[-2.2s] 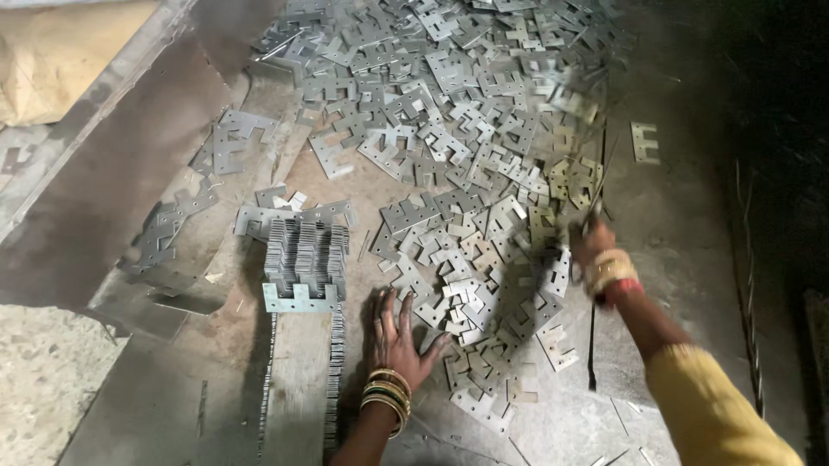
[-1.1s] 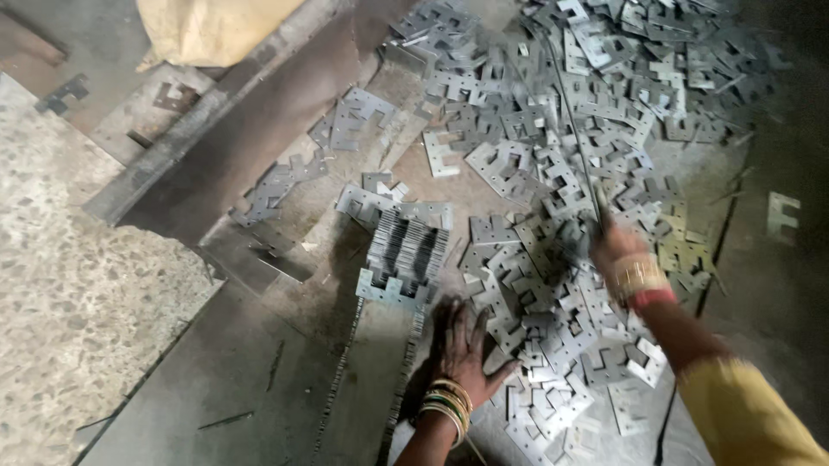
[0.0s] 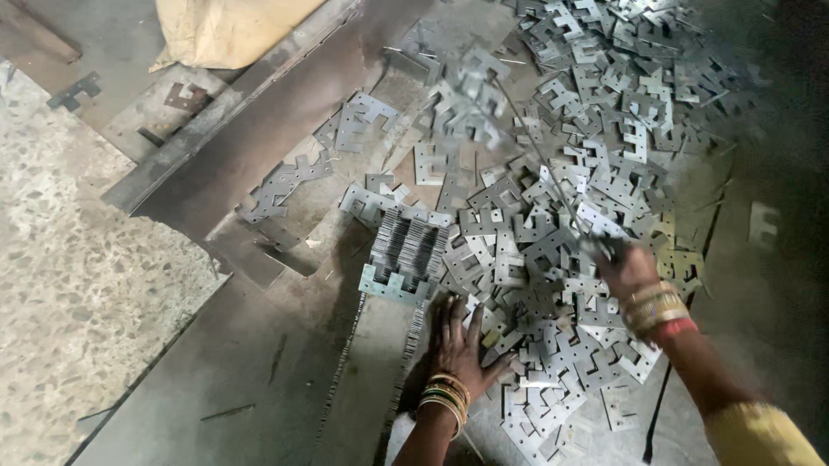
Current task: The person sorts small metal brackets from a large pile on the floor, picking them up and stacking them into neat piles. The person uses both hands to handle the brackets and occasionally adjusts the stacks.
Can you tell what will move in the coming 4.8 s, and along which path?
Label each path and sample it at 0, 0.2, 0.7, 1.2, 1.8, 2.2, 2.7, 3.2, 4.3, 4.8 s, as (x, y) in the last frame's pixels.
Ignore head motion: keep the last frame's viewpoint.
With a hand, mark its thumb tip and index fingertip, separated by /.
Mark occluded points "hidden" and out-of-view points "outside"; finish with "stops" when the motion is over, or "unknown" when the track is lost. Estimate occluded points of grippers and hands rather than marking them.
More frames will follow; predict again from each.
pair of thin hooked metal rods: (547, 166) (594, 276) (668, 80) (645, 144) (628, 365) (654, 426) (518, 218) (598, 432) (719, 415) (745, 459)
heap of loose E-shaped metal plates: (570, 214) (578, 221) (564, 240) (553, 239) (554, 284) (552, 342) (541, 324) (554, 367) (552, 381) (556, 384)
left hand: (512, 360)/(475, 304) (515, 360)/(472, 301) (510, 364)/(468, 308) (511, 361)/(472, 303) (533, 411)/(482, 336) outside/(480, 395) outside/(470, 402) (505, 438)/(446, 375) (514, 453)/(464, 384) (505, 430)/(460, 371)
right hand: (588, 255)/(594, 258) (664, 398)/(665, 388) (656, 139)/(654, 155) (629, 226)/(641, 229) outside/(630, 453) outside (531, 301)/(539, 275) outside outside outside

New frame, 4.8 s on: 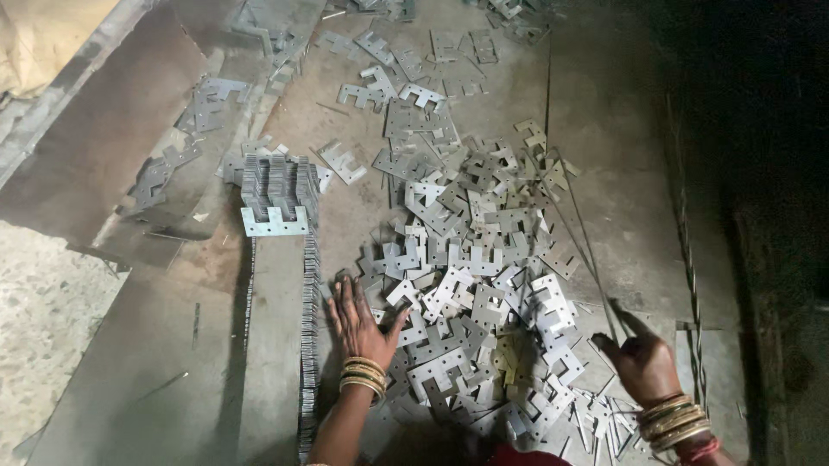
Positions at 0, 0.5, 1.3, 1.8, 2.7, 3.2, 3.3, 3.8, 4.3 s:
pair of thin hooked metal rods: (586, 252) (443, 68) (521, 320) (646, 299) (627, 300) stops
small stack of E-shaped metal plates: hidden hidden hidden hidden hidden hidden hidden (394, 324) (445, 396)
heap of loose E-shaped metal plates: (477, 278) (467, 276) (455, 264) (462, 238) stops
left hand: (406, 311)/(351, 280) (399, 309)/(348, 279) (408, 357)/(350, 328) (398, 399)/(368, 383) (399, 366)/(388, 354) (391, 327)/(394, 303) (390, 325)/(392, 306) (401, 343)/(398, 337) (416, 394)/(435, 385)
right hand: (597, 341)/(619, 303) (447, 125)/(464, 110) (556, 397)/(560, 352) (627, 359)/(657, 336) (463, 383)/(441, 352) (457, 375)/(442, 355) (465, 368)/(459, 350) (463, 345)/(459, 326) (478, 396)/(470, 367)

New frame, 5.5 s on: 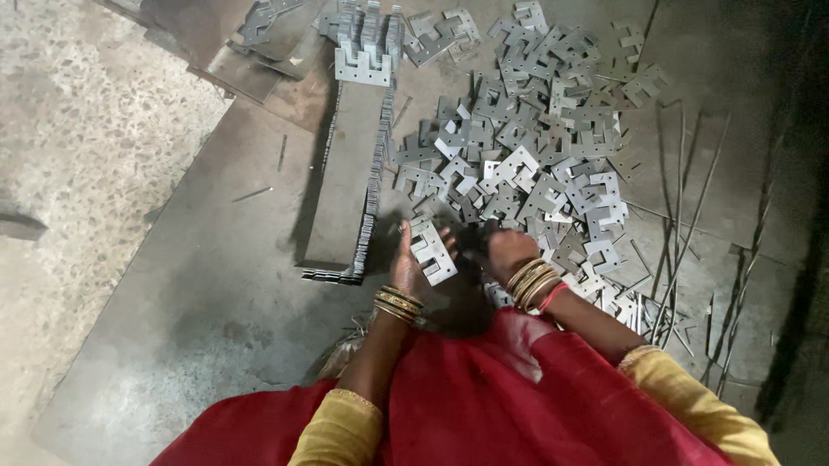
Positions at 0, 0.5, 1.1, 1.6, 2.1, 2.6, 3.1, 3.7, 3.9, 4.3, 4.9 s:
small stack of E-shaped metal plates: (431, 252) (427, 258) (435, 264) (436, 264) (440, 264) (439, 263) (444, 267) (423, 268) (412, 273) (406, 270) (456, 263)
left hand: (400, 225)/(430, 225) (411, 229)/(435, 233) (405, 228)/(445, 229) (410, 231)/(438, 225) (410, 229)/(452, 234) (417, 237)/(433, 221) (436, 245)/(444, 227) (407, 236)/(415, 226) (397, 244)/(395, 230) (394, 244)/(388, 233) (424, 229)/(447, 216)
right hand: (469, 254)/(481, 234) (497, 256)/(504, 254) (518, 252)/(505, 229) (512, 227)/(508, 208) (562, 219)/(530, 199) (551, 199)/(525, 188) (503, 236)/(511, 193) (463, 247)/(478, 229) (460, 237)/(461, 210) (456, 242)/(464, 228) (542, 316)/(533, 274)

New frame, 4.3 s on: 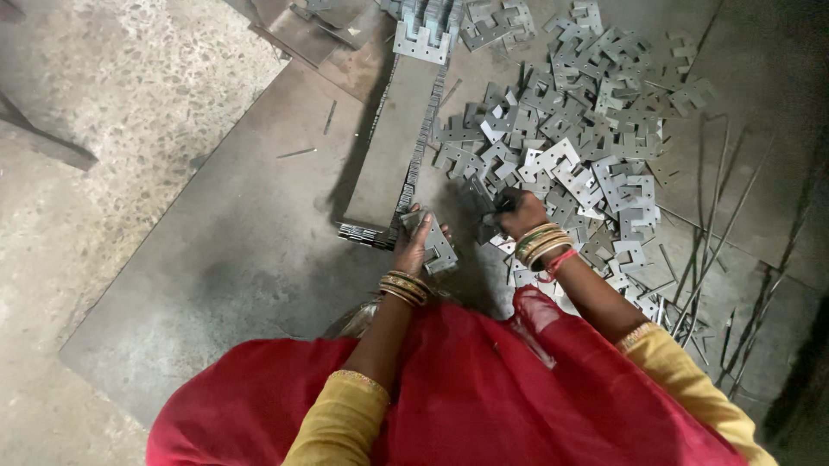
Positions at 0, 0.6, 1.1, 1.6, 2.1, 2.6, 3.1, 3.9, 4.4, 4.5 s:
small stack of E-shaped metal plates: (433, 242) (485, 239) (480, 247) (472, 248) (473, 248) (477, 254) (477, 252) (479, 249) (478, 249) (484, 246)
left hand: (425, 214)/(418, 204) (459, 201)/(481, 193) (463, 205)/(481, 198) (462, 209)/(484, 212) (472, 218)/(483, 222) (477, 227)/(493, 234) (466, 220)/(479, 223) (442, 205)/(494, 224) (461, 210)/(491, 220) (467, 212)/(498, 218)
right hand: (485, 220)/(493, 207) (557, 304)/(553, 263) (563, 278)/(562, 270) (552, 290)/(553, 254) (548, 275)/(551, 265) (542, 287)/(547, 267) (580, 226)/(590, 217) (540, 235)/(541, 223) (623, 216)/(634, 200) (618, 204)/(627, 189)

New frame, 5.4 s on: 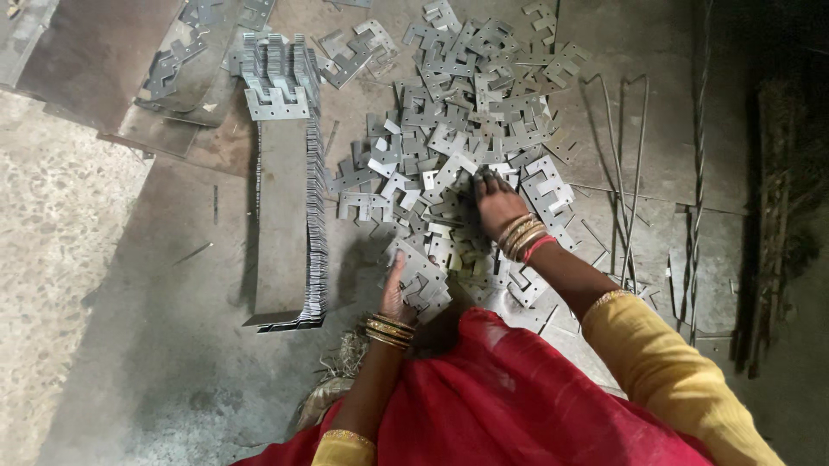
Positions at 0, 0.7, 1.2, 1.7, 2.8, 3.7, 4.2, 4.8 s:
left hand: (400, 254)/(422, 249) (397, 254)/(422, 249) (392, 256)/(413, 255) (407, 269)/(421, 266) (380, 261)/(387, 247) (398, 264)/(410, 256) (396, 263)/(415, 260) (402, 262)/(417, 260)
right hand: (484, 193)/(483, 175) (545, 218)/(552, 207) (520, 226)/(525, 198) (542, 199)/(541, 188) (522, 195)/(529, 177) (504, 215)/(531, 186) (491, 249)/(487, 225) (503, 238)/(504, 224)

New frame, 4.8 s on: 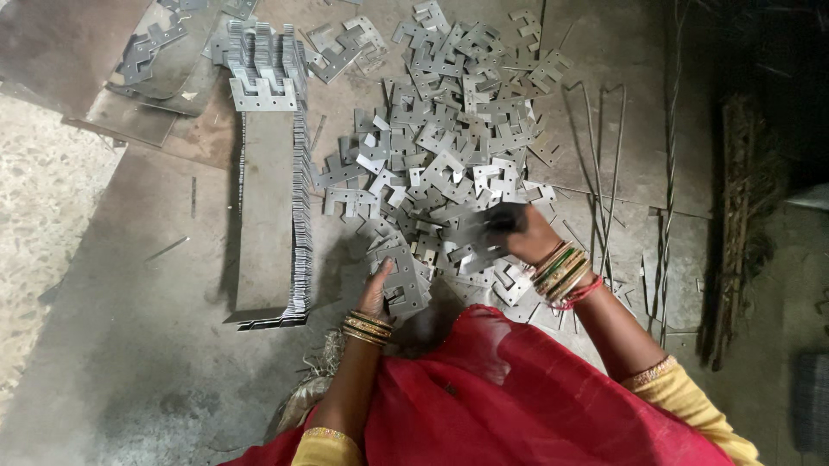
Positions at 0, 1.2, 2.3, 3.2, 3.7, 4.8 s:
left hand: (387, 260)/(402, 259) (370, 254)/(397, 254) (387, 255)/(402, 255) stops
right hand: (488, 236)/(488, 223) (418, 270)/(410, 257) (538, 200)/(536, 196) (530, 250)/(534, 237) (478, 228)/(494, 202) (513, 244)/(488, 227)

